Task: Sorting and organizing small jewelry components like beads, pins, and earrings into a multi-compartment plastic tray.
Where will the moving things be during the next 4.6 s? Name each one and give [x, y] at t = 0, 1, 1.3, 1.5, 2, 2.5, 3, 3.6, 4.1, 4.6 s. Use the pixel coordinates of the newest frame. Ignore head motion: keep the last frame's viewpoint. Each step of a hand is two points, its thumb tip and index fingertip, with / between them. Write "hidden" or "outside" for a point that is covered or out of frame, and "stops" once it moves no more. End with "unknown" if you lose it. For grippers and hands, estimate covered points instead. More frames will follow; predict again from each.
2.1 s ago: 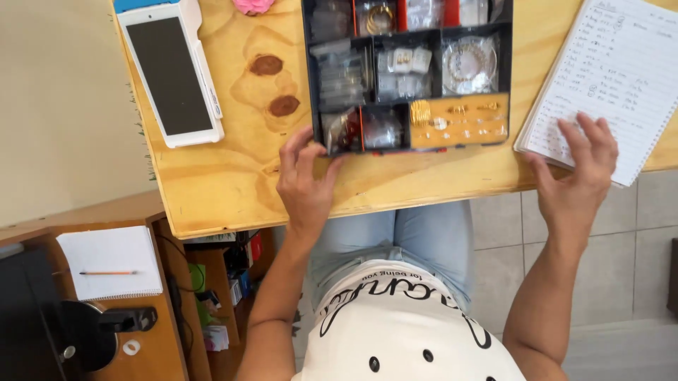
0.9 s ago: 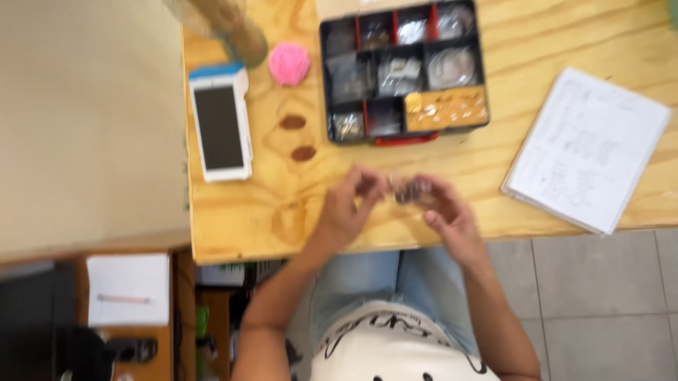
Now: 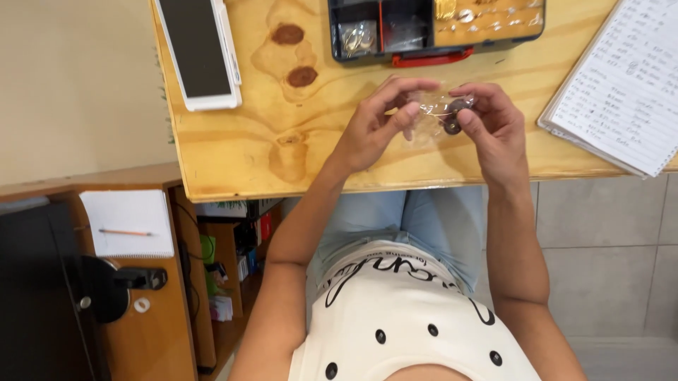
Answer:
small clear plastic bag: [436, 114] [421, 109] [421, 100] [446, 97] [495, 92] stops
dark red cherry bead earring: [452, 124] [446, 115] [426, 116] [415, 117] [383, 109] [386, 108] [394, 116] [416, 144] [423, 161] [431, 175]
dark red cherry bead earring: [459, 107] [448, 97] [412, 112] [405, 107] [369, 100] [373, 101] [387, 95] stops
curved gold earring stem: hidden hidden hidden hidden [373, 121] [376, 119] [397, 131] [431, 151] [442, 152] [449, 156]
left hand: [418, 103]/[432, 78] [402, 114]/[396, 103] [388, 100]/[391, 105] [395, 104]/[399, 91] [369, 102]/[368, 93] [365, 106]/[376, 84] [385, 127]/[392, 101] [421, 153]/[412, 133] [432, 172]/[424, 147] [442, 188]/[427, 167]
right hand: [458, 111]/[456, 91] [436, 104]/[458, 92] [427, 91]/[451, 92] [439, 89]/[461, 92] [516, 76]/[548, 62] [432, 125]/[433, 123] [427, 143]/[429, 134] [426, 151]/[435, 143] [453, 146]/[457, 146] [464, 143]/[471, 147]

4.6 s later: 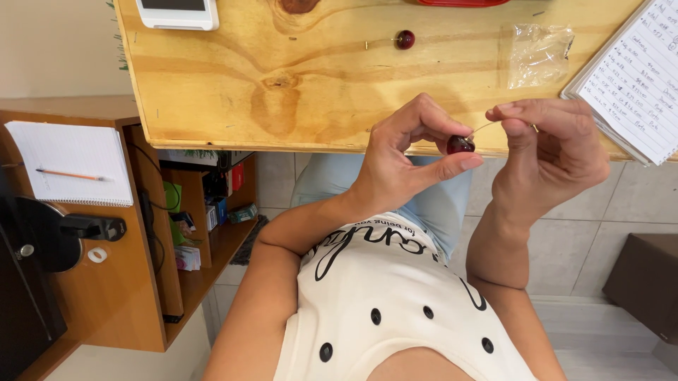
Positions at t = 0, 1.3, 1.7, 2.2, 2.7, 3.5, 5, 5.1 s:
dark red cherry bead earring: [460, 146] [544, 13] [552, 24] hidden hidden hidden outside outside
curved gold earring stem: [489, 125] [586, 24] [586, 17] [497, 35] [447, 44] hidden hidden hidden
left hand: [476, 164]/[463, 136] [524, 45]/outside [529, 42]/[561, 11] unknown
right hand: [516, 111]/[518, 117] [623, 7]/outside [614, 8]/outside outside [456, 62]/[462, 43] unknown

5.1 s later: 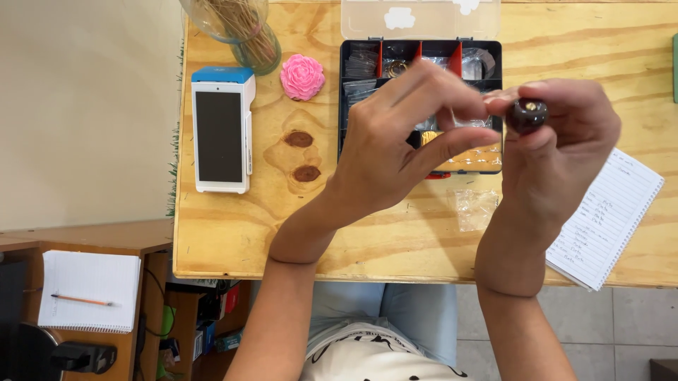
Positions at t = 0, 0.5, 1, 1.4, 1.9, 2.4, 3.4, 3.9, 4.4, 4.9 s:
dark red cherry bead earring: [527, 114] [491, 113] [398, 174] [359, 200] [408, 210] [423, 217] [434, 245] [434, 245] [429, 246] [428, 247]
curved gold earring stem: hidden hidden [408, 204] [420, 203] [429, 195] [440, 220] [461, 267] [459, 268] [454, 262] [449, 264]
left hand: [490, 134]/[481, 118] [497, 132]/[506, 86] [400, 141]/[379, 142] [365, 214]/[367, 192] [409, 218]/[411, 204] [427, 224]/[428, 208] [432, 244]/[435, 233] [434, 244]/[435, 233] [429, 246]/[428, 235] [429, 246]/[429, 233]
right hand: [536, 135]/[530, 92] [508, 131]/[511, 89] [411, 209]/[412, 195] [421, 206]/[430, 195] [432, 194]/[437, 196] [447, 210]/[451, 214] [466, 254]/[464, 263] [456, 253]/[456, 259] [452, 256]/[449, 255] [444, 253]/[442, 252]

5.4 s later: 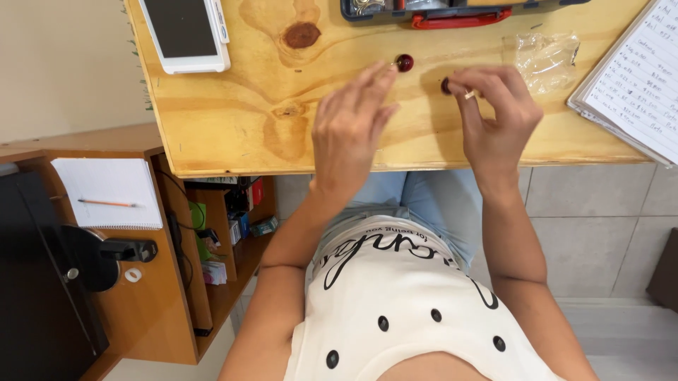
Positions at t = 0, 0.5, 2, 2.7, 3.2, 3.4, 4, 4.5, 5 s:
small clear plastic bag: [547, 62] [547, 62] [434, 141] [413, 148] [337, 96] [325, 56] [285, 32] stops
dark red cherry bead earring: [448, 86] [427, 60] [437, 68] stops
dark red cherry bead earring: [404, 62] [404, 58] [399, 60] [399, 60] [400, 59] [420, 39] outside outside outside
curved gold earring stem: [464, 92] [434, 75] [431, 91] stops
left hand: [398, 103]/[394, 68] [410, 69]/[405, 42] [428, 135]/[428, 125] [401, 147]/[406, 143] [333, 67]/[327, 64] [341, 52]/[320, 10] unknown
right hand: [457, 76]/[454, 80] [435, 56]/[430, 53] [437, 137]/[440, 119] [446, 146]/[406, 111] [398, 73]/[398, 50] [418, 53]/[422, 29] outside outside outside

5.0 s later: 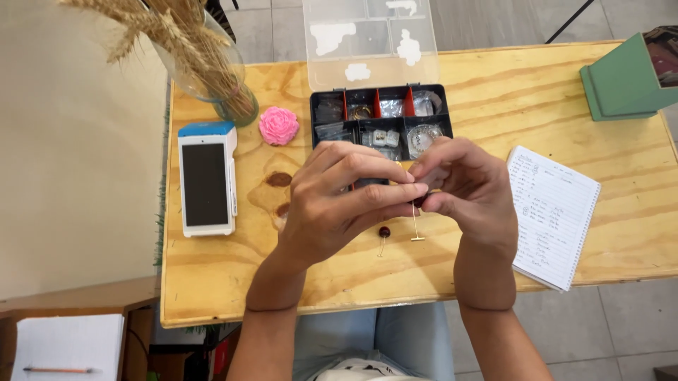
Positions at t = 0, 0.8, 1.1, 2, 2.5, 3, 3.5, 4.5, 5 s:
black compartment tray with red handle: [381, 135] [381, 135] [381, 135] [381, 135] [381, 135] [381, 135] [381, 135] [443, 118] [442, 123]
dark red cherry bead earring: [420, 197] [423, 178] [428, 179] [443, 181] [429, 193] [427, 183] [437, 176] [305, 165] [348, 159]
left hand: [416, 206]/[422, 186] [415, 185]/[428, 180] [412, 172]/[427, 171] [406, 181]/[430, 181] [401, 189]/[414, 190] [428, 205]/[425, 173] [426, 188]/[431, 163] [316, 189]/[313, 151] [363, 171]/[360, 140]
right hand: [428, 203]/[421, 172] [427, 162]/[427, 197] [439, 163]/[415, 181] [451, 160]/[440, 203] [404, 204]/[443, 182] [448, 199]/[423, 164] [455, 187]/[461, 163] [504, 110]/[510, 116] unknown

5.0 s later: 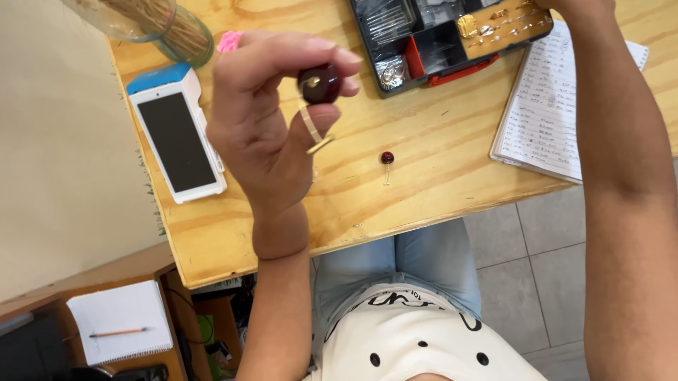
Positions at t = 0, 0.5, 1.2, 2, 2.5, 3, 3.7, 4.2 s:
black compartment tray with red handle: [441, 9] [438, 22] [420, 44] stops
dark red cherry bead earring: [387, 158] [387, 158] [380, 171] [345, 145] [361, 144] [366, 143] [378, 149] hidden
dark red cherry bead earring: [319, 85] [354, 24] [343, 124] [320, 106] stops
curved gold earring stem: [387, 175] [387, 175] [379, 162] [369, 147] [382, 131] hidden hidden hidden
left hand: [322, 105]/[312, 55] [354, 49]/[327, 29] [343, 136]/[334, 123] [358, 149]/[345, 133] [368, 151]/[357, 132] [372, 151]/[370, 133] [378, 152]/[380, 140] [378, 149]/[383, 135]

